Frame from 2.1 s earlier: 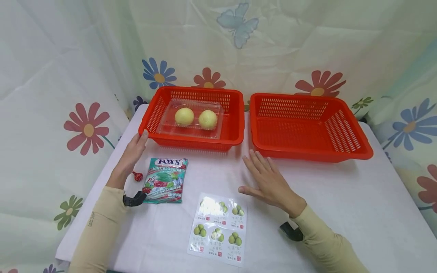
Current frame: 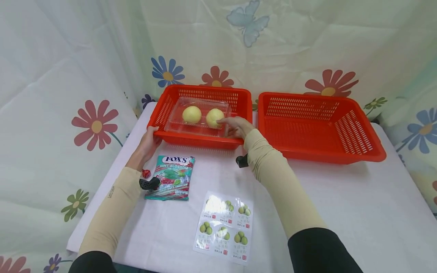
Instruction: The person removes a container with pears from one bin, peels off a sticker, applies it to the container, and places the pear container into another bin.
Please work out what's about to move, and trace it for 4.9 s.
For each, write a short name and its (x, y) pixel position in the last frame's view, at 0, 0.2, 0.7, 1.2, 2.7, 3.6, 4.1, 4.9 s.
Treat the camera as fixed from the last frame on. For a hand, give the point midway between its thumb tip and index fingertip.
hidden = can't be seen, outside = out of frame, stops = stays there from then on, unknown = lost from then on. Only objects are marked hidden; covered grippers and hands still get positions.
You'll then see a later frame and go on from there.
clear plastic container with two pears: (199, 117) (200, 117) (200, 116) (201, 111) (225, 134) (231, 175) (234, 174) (233, 172)
right hand: (231, 121) (230, 121) (230, 119) (233, 113) (269, 137) (275, 184) stops

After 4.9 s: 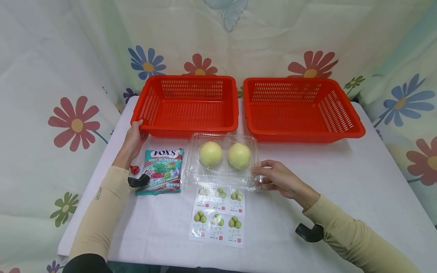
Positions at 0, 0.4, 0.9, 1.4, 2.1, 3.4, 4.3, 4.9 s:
pear label sticker: (217, 227) (217, 227) (217, 227) (217, 227) (217, 227) (223, 211) (228, 217) (230, 213)
left hand: (153, 117) (151, 118) (149, 120) (151, 139) (227, 213) (227, 209) (231, 212) (232, 205)
right hand: (263, 168) (263, 168) (263, 166) (268, 185) (242, 214) (238, 202) stops

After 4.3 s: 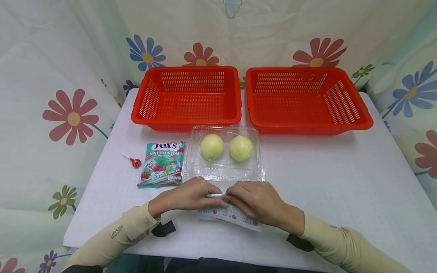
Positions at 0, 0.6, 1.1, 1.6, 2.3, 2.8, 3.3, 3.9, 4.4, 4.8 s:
sheet of pear stickers: (227, 210) (227, 210) (224, 209) (221, 209) (217, 207) (224, 207) stops
pear label sticker: (229, 212) (232, 207) (229, 207) (226, 209) (227, 212) (228, 190) (232, 156) (228, 149) stops
left hand: (233, 207) (234, 200) (232, 198) (232, 198) (232, 197) (232, 195) (215, 188) (197, 170) (204, 158) (206, 160)
right hand: (236, 198) (239, 196) (238, 197) (238, 202) (236, 210) (240, 184) (242, 148) (237, 140) (235, 141) (234, 143)

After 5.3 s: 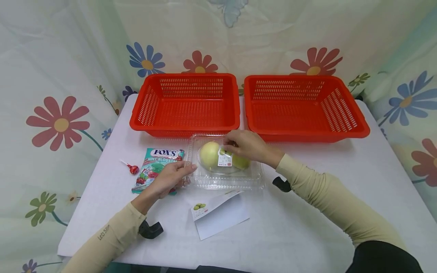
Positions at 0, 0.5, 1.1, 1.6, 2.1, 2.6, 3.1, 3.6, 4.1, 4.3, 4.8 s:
clear plastic container with two pears: (225, 162) (224, 161) (224, 162) (224, 161) (224, 160) (224, 161) (223, 161) (224, 161) (240, 169) (252, 169) (271, 172)
pear label sticker: (225, 157) (225, 158) (225, 156) (225, 156) (225, 156) (225, 156) (225, 156) (226, 156) (241, 163) (254, 164) (274, 166)
left hand: (205, 167) (205, 168) (205, 167) (205, 167) (204, 166) (205, 166) (204, 165) (206, 167) (219, 173) (231, 175) (248, 170)
right hand: (233, 150) (234, 150) (232, 150) (235, 159) (234, 161) (233, 161) (242, 163) (269, 162) (285, 165) (294, 167) (311, 173)

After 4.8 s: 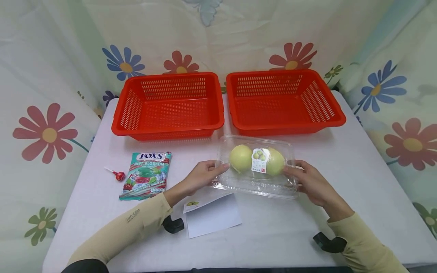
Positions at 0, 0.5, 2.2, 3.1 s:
clear plastic container with two pears: (257, 166) (270, 170) (279, 93) hidden
pear label sticker: (259, 161) (273, 164) (280, 85) hidden
left hand: (236, 166) (241, 126) (255, 122) unknown
right hand: (295, 164) (309, 167) (316, 86) unknown

